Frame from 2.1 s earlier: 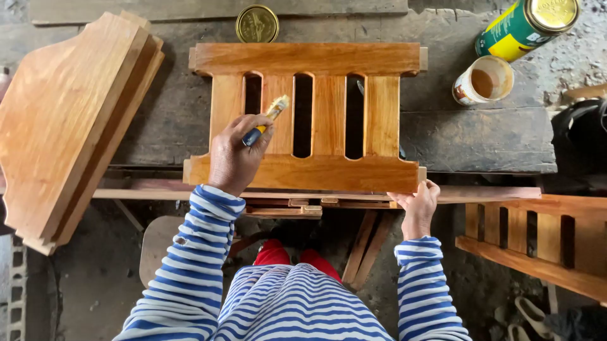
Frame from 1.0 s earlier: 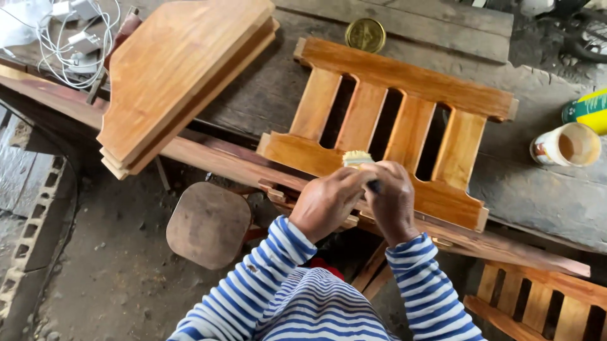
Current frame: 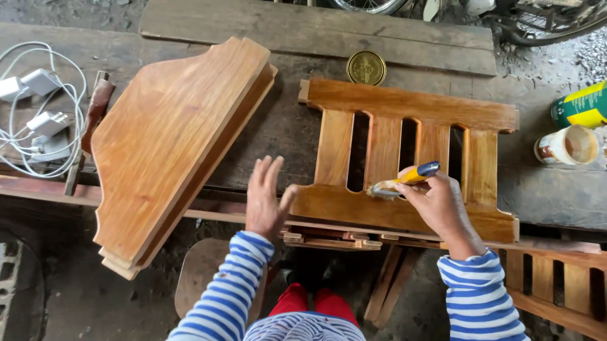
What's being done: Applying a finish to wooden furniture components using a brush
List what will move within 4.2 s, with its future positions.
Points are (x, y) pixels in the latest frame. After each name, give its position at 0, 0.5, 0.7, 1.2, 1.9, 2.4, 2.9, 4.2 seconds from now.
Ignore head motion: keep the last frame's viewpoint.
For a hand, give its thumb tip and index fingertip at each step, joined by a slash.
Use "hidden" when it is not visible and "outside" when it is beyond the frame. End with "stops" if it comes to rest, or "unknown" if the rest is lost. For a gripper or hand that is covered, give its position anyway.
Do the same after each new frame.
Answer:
paintbrush with yellow and blue handle: (403, 180) (408, 132) (405, 178) (407, 110) (408, 118) (411, 146) (408, 163) (432, 115)
left hand: (298, 188)/(280, 158) (318, 191)/(304, 164) (289, 177)/(275, 156) (345, 195)/(327, 160) (340, 178)/(339, 153) (343, 171)/(333, 161) (342, 173)/(334, 155) (347, 181)/(335, 153)
right hand: (396, 185)/(399, 175) (400, 136)/(406, 128) (395, 186)/(400, 177) (398, 112)/(405, 103) (400, 119)/(409, 110) (400, 152)/(408, 142) (400, 169)/(413, 154) (420, 116)/(430, 107)

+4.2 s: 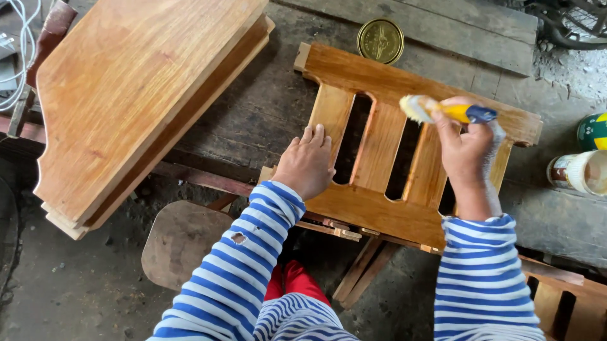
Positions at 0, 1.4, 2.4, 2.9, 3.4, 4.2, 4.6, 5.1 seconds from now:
paintbrush with yellow and blue handle: (446, 112) (392, 182) (374, 161) (367, 159) (421, 112) (368, 152) (393, 88) (370, 161)
right hand: (432, 110)/(446, 102) (376, 192)/(384, 180) (370, 166)/(372, 160) (370, 174)/(360, 161) (410, 116)/(418, 107) (353, 158)/(370, 142) (374, 90)/(399, 80) (352, 167)/(372, 158)

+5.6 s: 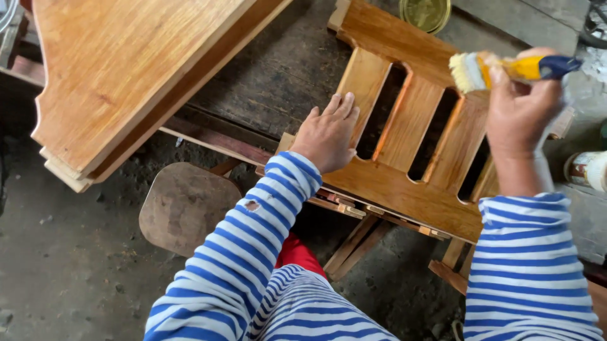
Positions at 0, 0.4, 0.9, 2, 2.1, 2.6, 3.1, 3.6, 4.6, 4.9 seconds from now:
paintbrush with yellow and blue handle: (510, 70) (468, 116) (489, 126) (454, 100) (419, 134) (415, 109) (416, 122) (478, 222) (373, 262) (391, 248)
left hand: (354, 150)/(356, 106) (355, 149)/(356, 106) (355, 145)/(355, 108) (351, 151)/(357, 108) (352, 153)/(356, 108) (350, 152)/(354, 108) (352, 154)/(357, 110) (354, 155)/(352, 109) (364, 260)/(385, 256) (384, 250)/(379, 246)
right hand: (490, 59)/(516, 61) (465, 110)/(472, 118) (480, 119)/(494, 122) (450, 96)/(453, 96) (412, 139)/(417, 136) (403, 110)/(413, 102) (403, 128)/(415, 123) (462, 215)/(490, 208) (365, 264)/(378, 257) (389, 259)/(399, 248)

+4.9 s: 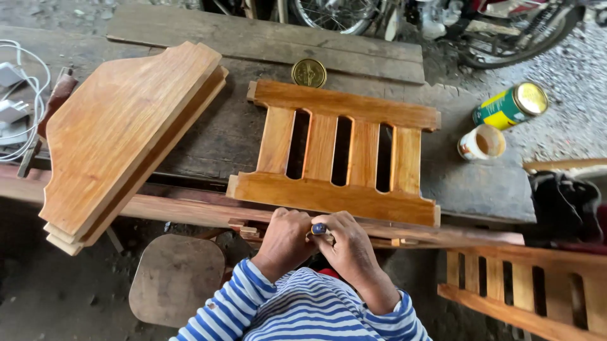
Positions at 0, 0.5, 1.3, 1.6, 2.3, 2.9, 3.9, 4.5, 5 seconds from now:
paintbrush with yellow and blue handle: (316, 231) (275, 182) (296, 104) (287, 144) (274, 73) (347, 91) (269, 74) (422, 104) (281, 91)
left hand: (317, 237)/(310, 234) (287, 177)/(284, 177) (300, 106)/(299, 110) (287, 146)/(296, 143) (282, 75)/(275, 77) (353, 90)/(347, 93) (278, 75)/(270, 73) (434, 105)/(427, 106) (293, 90)/(289, 93)
right hand: (314, 237)/(315, 224) (408, 211)/(410, 196) (430, 230)/(431, 224) (430, 228)/(432, 222) (441, 224)/(446, 217) (453, 223)/(467, 217) (445, 218)/(442, 217) (444, 218)/(441, 216) (441, 223)/(442, 218)

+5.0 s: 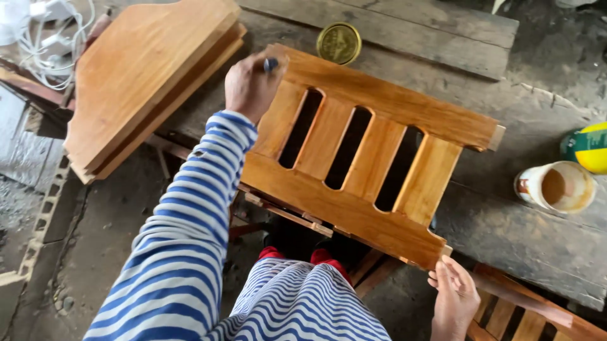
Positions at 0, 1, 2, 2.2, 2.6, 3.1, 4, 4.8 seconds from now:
paintbrush with yellow and blue handle: (273, 64) (276, 115) (254, 152) (232, 143) (326, 196) (360, 210) (332, 213) (349, 226)
left hand: (286, 65)/(285, 68) (283, 112)/(285, 117) (259, 161)/(263, 155) (247, 152)/(246, 147) (343, 199)/(339, 192) (371, 212)/(357, 208) (332, 208)/(331, 208) (353, 233)/(357, 223)
right hand: (442, 264)/(447, 258) (440, 261)/(445, 255) (446, 273)/(451, 264) (453, 283)/(446, 278) (446, 281)/(447, 280) (445, 266)/(444, 259) (446, 263)/(441, 257) (449, 259)/(448, 259)

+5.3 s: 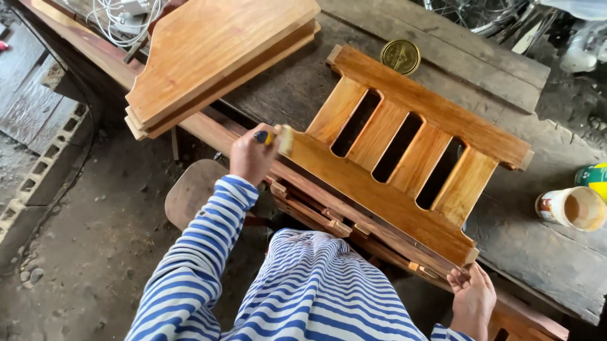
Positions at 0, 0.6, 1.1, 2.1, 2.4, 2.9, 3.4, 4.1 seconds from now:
paintbrush with yellow and blue handle: (273, 139) (370, 193) (297, 115) (357, 84) (350, 90) (338, 85) (326, 116) (251, 131)
left hand: (281, 138)/(278, 137) (375, 199)/(378, 191) (302, 118)/(303, 118) (364, 91)/(364, 90) (355, 92)/(348, 100) (344, 90)/(344, 89) (330, 125)/(332, 121) (259, 129)/(258, 124)
right hand: (471, 265)/(469, 263) (475, 267)/(469, 268) (471, 267)/(467, 268) (470, 265)/(468, 266) (469, 266)/(468, 266) (470, 267)/(470, 268) (477, 265)/(464, 269) (487, 276)/(478, 272)

